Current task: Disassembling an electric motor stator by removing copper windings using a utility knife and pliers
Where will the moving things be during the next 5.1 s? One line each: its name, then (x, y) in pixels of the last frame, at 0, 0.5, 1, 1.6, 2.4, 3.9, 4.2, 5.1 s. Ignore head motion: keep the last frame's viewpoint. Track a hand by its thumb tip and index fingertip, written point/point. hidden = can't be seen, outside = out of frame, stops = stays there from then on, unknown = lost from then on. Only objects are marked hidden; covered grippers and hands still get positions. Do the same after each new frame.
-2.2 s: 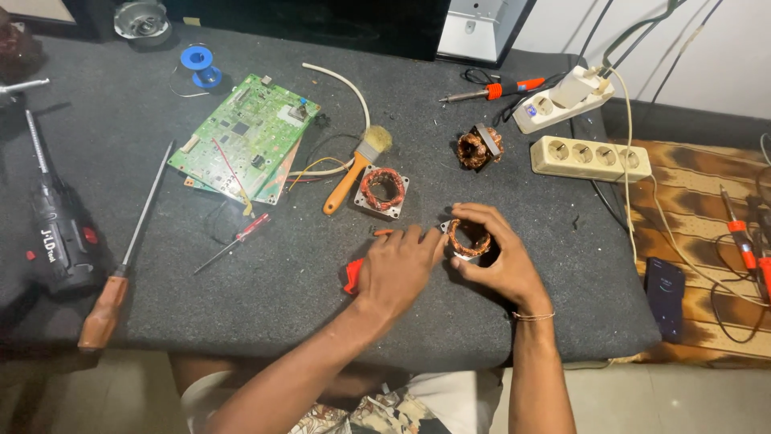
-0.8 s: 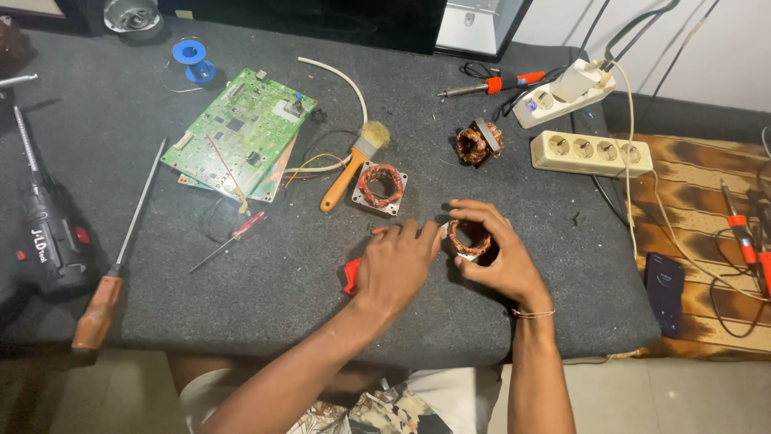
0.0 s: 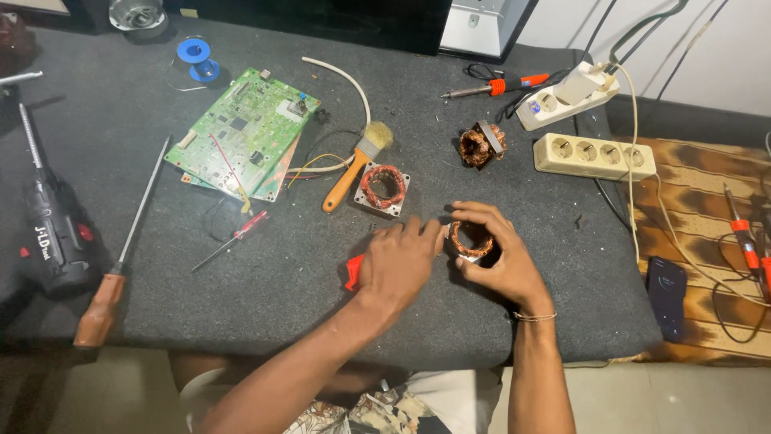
red utility knife: (355, 271) (355, 273) (354, 275) (358, 281) (358, 283) (363, 288) (362, 288) (335, 264)
left hand: (438, 234)/(428, 240) (437, 235)/(428, 241) (439, 233)/(427, 241) (448, 242)/(431, 250) (447, 245)/(432, 251) (450, 250)/(438, 255) (450, 252)/(437, 258) (427, 223)/(410, 235)
right hand: (450, 265)/(451, 215) (451, 264)/(451, 215) (451, 264)/(452, 215) (452, 264)/(451, 215) (457, 257)/(453, 213) (475, 230)/(457, 211) (475, 229)/(457, 210) (481, 232)/(477, 198)

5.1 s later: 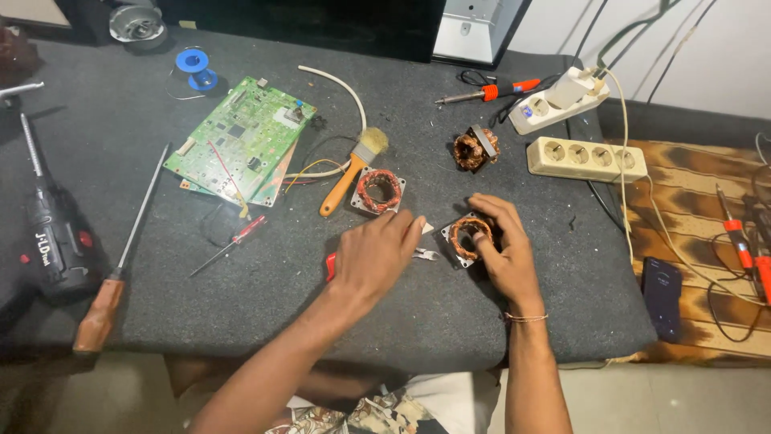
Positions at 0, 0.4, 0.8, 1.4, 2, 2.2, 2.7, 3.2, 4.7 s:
square stator with copper windings: (466, 239) (461, 248) (460, 246) (459, 250) stops
red utility knife: (333, 265) (335, 259) (341, 263) (337, 271) (338, 277) (339, 279) (342, 288) (344, 293) (348, 299)
left hand: (422, 224)/(406, 236) (426, 233)/(410, 238) (440, 245)/(417, 251) (435, 248)/(413, 257) (435, 251)/(414, 259) (435, 254)/(415, 262) (438, 260)/(419, 268) stops
right hand: (476, 233)/(472, 199) (464, 241)/(456, 221) (464, 236)/(452, 219) (459, 243)/(442, 222) (467, 242)/(440, 226) stops

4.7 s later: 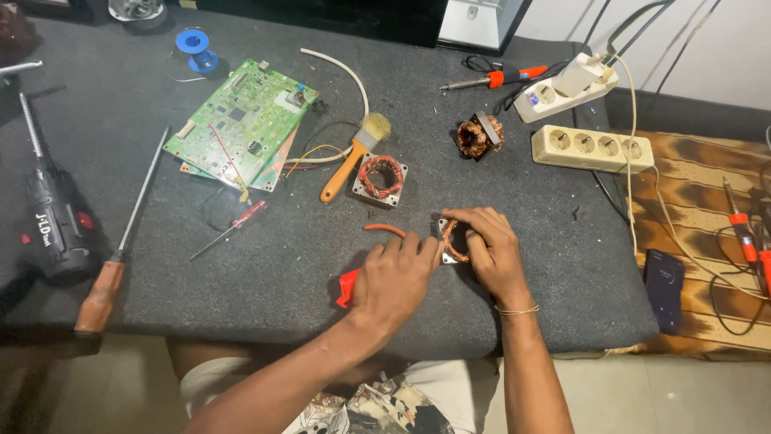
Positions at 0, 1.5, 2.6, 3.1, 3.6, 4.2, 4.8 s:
right hand: (469, 233)/(443, 215) (471, 231)/(444, 213) (471, 232)/(443, 214) (470, 232)/(443, 215) (471, 231)/(446, 216) (472, 232)/(445, 214) (475, 230)/(455, 202)

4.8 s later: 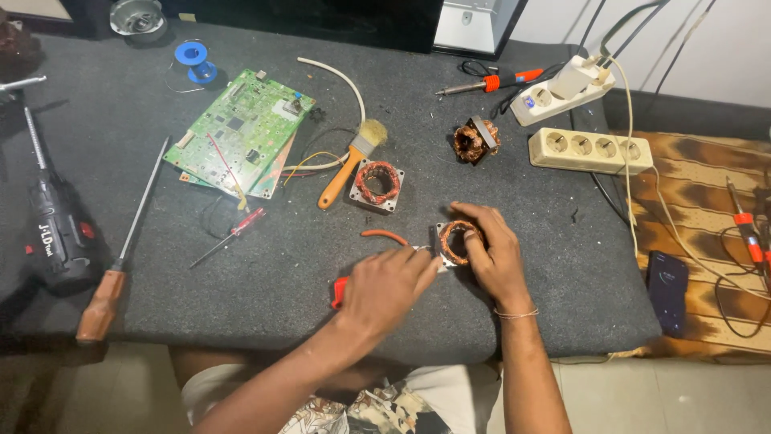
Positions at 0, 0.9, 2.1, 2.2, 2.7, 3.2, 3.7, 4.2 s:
square stator with copper windings: (457, 242) (455, 249) (454, 249) (454, 249) (455, 251) (455, 251) (460, 261) (456, 259)
red utility knife: (340, 292) (335, 277) (346, 301) (346, 302) (347, 301) (350, 307) (327, 293) (331, 288)
left hand: (438, 266)/(420, 273) (429, 243)/(410, 254) (432, 257)/(420, 266) (434, 256)/(420, 267) (436, 261)/(423, 269) (439, 259)/(426, 269) (421, 255)/(404, 266) (431, 264)/(410, 270)
right hand: (471, 234)/(451, 206) (462, 232)/(445, 220) (458, 232)/(444, 221) (458, 232)/(444, 221) (459, 234)/(445, 223) (459, 233)/(445, 222) (451, 251)/(446, 235) (450, 242)/(437, 236)

